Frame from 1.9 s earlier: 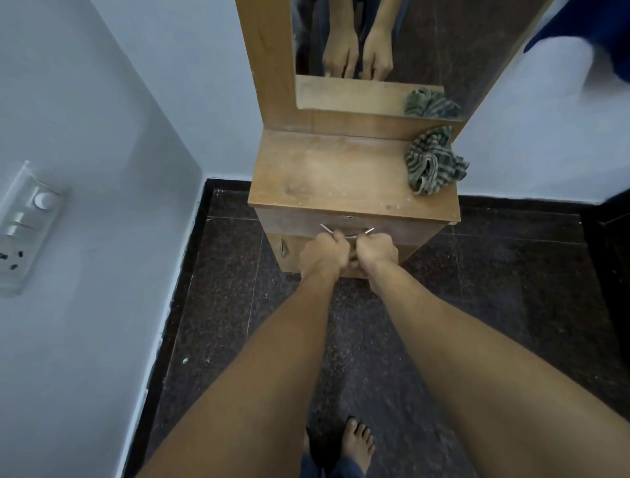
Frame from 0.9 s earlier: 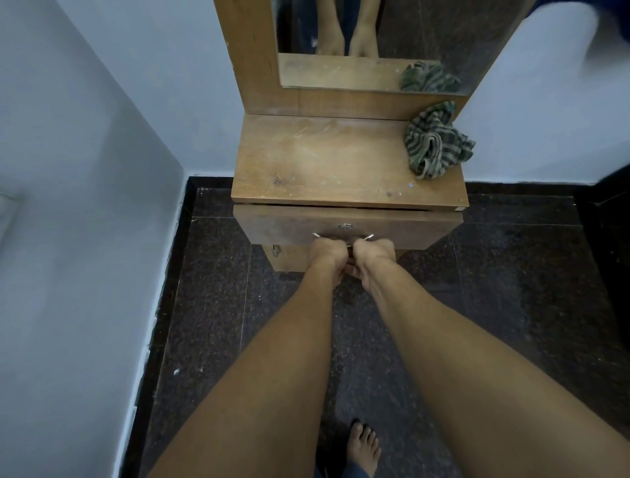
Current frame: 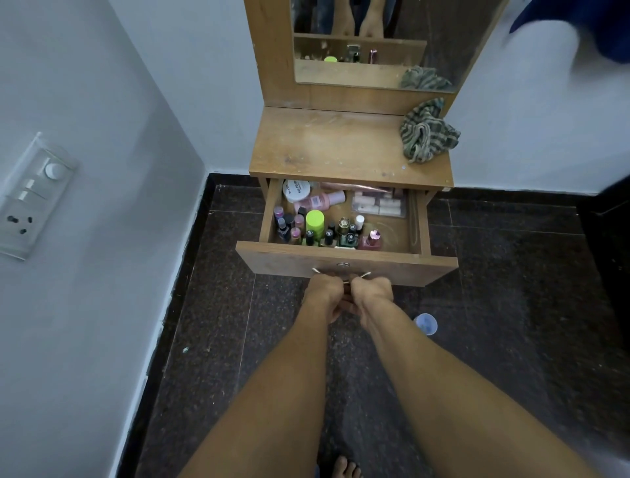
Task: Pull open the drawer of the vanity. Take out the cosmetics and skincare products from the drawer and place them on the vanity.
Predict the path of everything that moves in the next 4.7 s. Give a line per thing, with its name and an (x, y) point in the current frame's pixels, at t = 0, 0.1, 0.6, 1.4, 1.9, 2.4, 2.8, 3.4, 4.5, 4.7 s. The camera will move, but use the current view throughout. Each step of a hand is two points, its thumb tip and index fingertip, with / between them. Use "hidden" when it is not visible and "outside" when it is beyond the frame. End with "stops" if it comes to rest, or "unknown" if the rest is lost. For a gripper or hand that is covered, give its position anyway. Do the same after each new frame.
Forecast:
wooden vanity drawer: (345, 237) (344, 240) (344, 247) (345, 262) stops
pink tube with blue label: (346, 187) (346, 187) (346, 187) (346, 187) (346, 187) (346, 187) (352, 210) (349, 205) (272, 71) (270, 69)
left hand: (341, 280)/(346, 288) (342, 286)/(347, 295) (335, 311)/(346, 315) (337, 334)/(347, 338) (329, 281)/(317, 296) (329, 198)/(328, 189) (331, 221)/(324, 200) (332, 219)/(318, 194) (288, 96)/(259, 84) (288, 96)/(259, 85)
right hand: (348, 281)/(347, 283) (348, 286)/(347, 290) (349, 311)/(346, 310) (347, 332)/(346, 334) (358, 314)/(349, 322) (389, 207)/(389, 209) (384, 213)/(393, 225) (377, 203)/(377, 206) (277, 16)/(271, 20) (274, 10)/(271, 11)

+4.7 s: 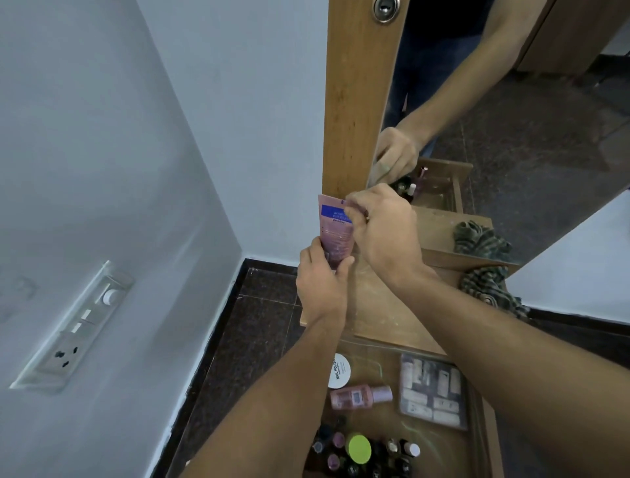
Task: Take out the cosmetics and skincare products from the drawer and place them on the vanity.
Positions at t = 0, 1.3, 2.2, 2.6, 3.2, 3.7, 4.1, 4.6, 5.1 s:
small pink bottle with pale cap: (359, 397) (361, 397) (332, 273) (326, 273) stops
lime green bottle: (358, 449) (358, 449) (358, 449) (358, 449) (358, 449) (357, 446) (358, 440) (341, 319) (325, 290)
left hand: (349, 255)/(321, 239) (345, 309)/(306, 278) (340, 287)/(323, 276) (331, 285)/(322, 277) (339, 292)/(319, 281) (312, 348)/(312, 337) (327, 357)/(327, 348) (344, 343)/(331, 316) (332, 304)/(316, 294)
right hand: (352, 202)/(348, 199) (398, 391)/(389, 379) (340, 270)/(340, 256) (331, 265)/(332, 256) (357, 364)/(360, 361) (358, 455)/(350, 418) (360, 451)/(371, 435) (337, 319)/(362, 313) (317, 284)/(330, 271)

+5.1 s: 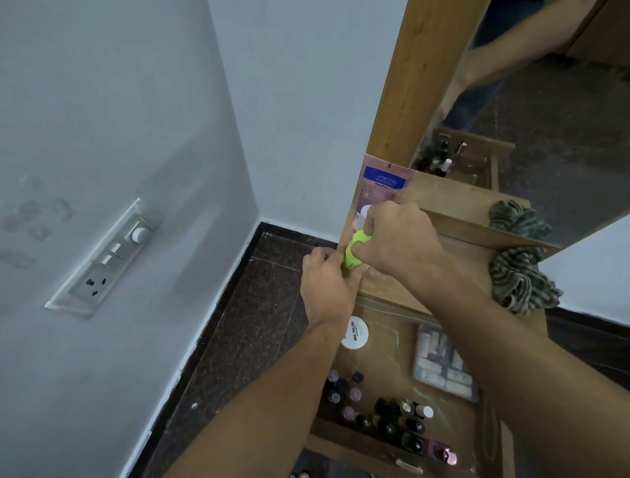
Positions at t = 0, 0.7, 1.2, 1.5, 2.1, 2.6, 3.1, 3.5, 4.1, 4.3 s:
blue lip balm with purple cap: (333, 376) (333, 376) (338, 338) (342, 315) (349, 266) stops
small nail polish with black cap: (357, 377) (357, 377) (357, 377) (357, 377) (357, 377) (357, 377) (357, 377) (357, 377) (356, 373) (379, 349)
left hand: (363, 264)/(347, 253) (358, 270)/(332, 254) (312, 306)/(309, 297) (315, 305)/(318, 295) (359, 278)/(339, 262) (352, 271)/(340, 263) (352, 272)/(339, 263) (353, 274)/(339, 262) (346, 292)/(332, 285) (355, 317)/(355, 302)
right hand: (355, 240)/(368, 229) (367, 366)/(368, 359) (328, 378)/(337, 374) (335, 365)/(342, 365) (354, 249)/(366, 246) (352, 247)/(365, 251) (377, 293)/(383, 301) (370, 345)/(373, 341) (363, 372)/(368, 365) (384, 346)/(388, 352)

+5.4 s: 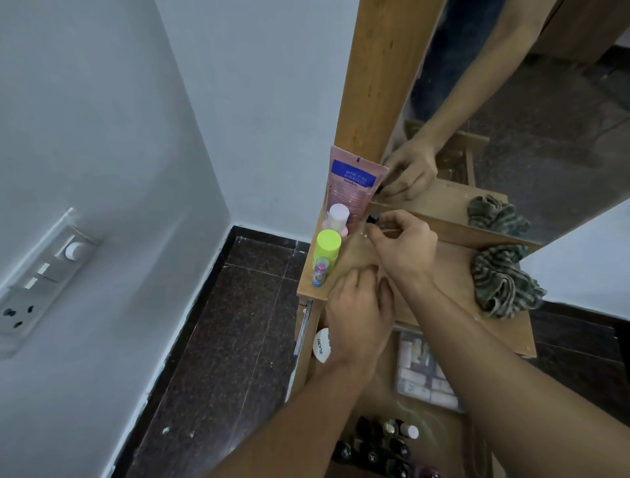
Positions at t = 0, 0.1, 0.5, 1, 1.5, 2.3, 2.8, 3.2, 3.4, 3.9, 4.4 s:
small nail polish with black cap: (370, 223) (368, 220) (366, 219) (368, 210) (368, 210) (368, 210) hidden hidden hidden hidden hidden
red lip balm with pink cap: (332, 420) (332, 420) (332, 420) (332, 420) (334, 414) (366, 228) stops
brown nail polish with black cap: (318, 411) (318, 411) (318, 411) (318, 411) (318, 411) (318, 411) (318, 411) (318, 411) (318, 411) (328, 398) (370, 240)
left hand: (379, 282)/(377, 280) (378, 287)/(376, 282) (378, 288)/(374, 280) (326, 339)/(344, 333) (310, 354)/(327, 346) (316, 334)/(331, 331) (316, 331)/(330, 329) (310, 333)/(330, 335) (307, 332)/(327, 334) (308, 332)/(329, 334) (313, 335)/(330, 333)
right hand: (371, 226)/(375, 223) (369, 223)/(373, 219) (369, 221)/(373, 215) (356, 399)/(350, 389) (334, 424)/(340, 414) (366, 220)/(372, 225) (371, 227)/(380, 228) (324, 409)/(318, 393) (335, 419)/(317, 407) (326, 410)/(339, 406) (368, 235)/(375, 238)

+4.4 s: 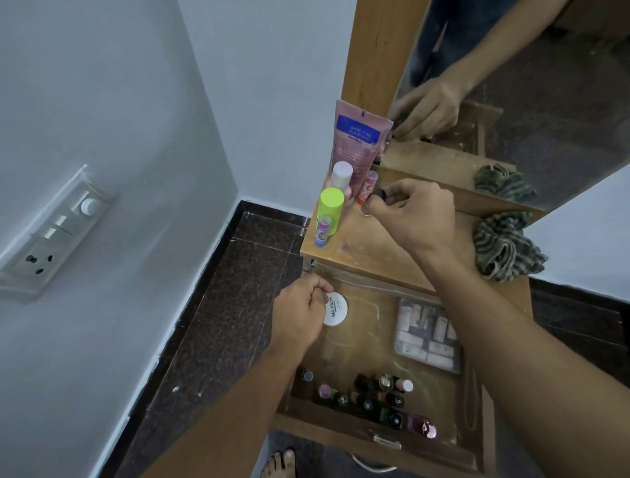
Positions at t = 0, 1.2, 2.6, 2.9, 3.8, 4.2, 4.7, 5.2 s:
dark blue nail polish: (307, 376) (307, 377) (354, 208) stops
lime green nail polish: (341, 399) (341, 399) (341, 399) (341, 399) (340, 393) (368, 270) (355, 222) (352, 222)
left hand: (315, 291)/(331, 291) (307, 292)/(328, 295) (363, 254)/(358, 231) (360, 259)/(362, 237) (323, 332)/(344, 319) (352, 282)/(349, 266) (364, 249)/(345, 228) (363, 249)/(348, 231)
right hand: (371, 194)/(378, 198) (308, 388)/(303, 376) (357, 194)/(360, 187) (370, 199)/(373, 186) (346, 399)/(350, 394) (378, 264)/(381, 256) (369, 212)/(362, 204) (361, 209)/(356, 202)

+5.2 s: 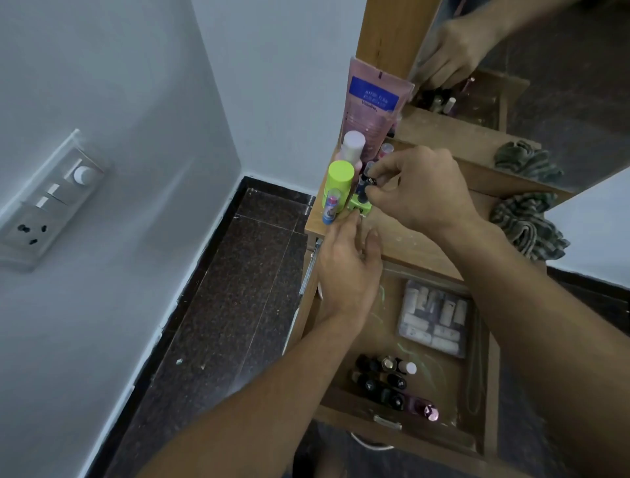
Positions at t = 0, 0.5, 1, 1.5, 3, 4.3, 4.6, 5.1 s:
yellow lip balm with pink cap: (327, 373) (327, 373) (325, 372) (355, 276) (352, 208) stops
dark maroon nail polish: (367, 364) (367, 364) (367, 364) (367, 364) (367, 364) (374, 224) (367, 222) (367, 221)
left hand: (372, 229)/(357, 209) (325, 264)/(331, 248) (320, 283)/(327, 269) (329, 270)/(336, 258) (356, 281)/(362, 262) (361, 254)/(361, 234) (365, 248)/(361, 229) (361, 248)/(358, 229)
right hand: (372, 185)/(368, 177) (348, 347)/(340, 327) (327, 374)/(324, 365) (355, 275)/(362, 271) (392, 350)/(383, 330) (384, 217)/(380, 207) (377, 212)/(370, 202) (377, 212)/(382, 200)

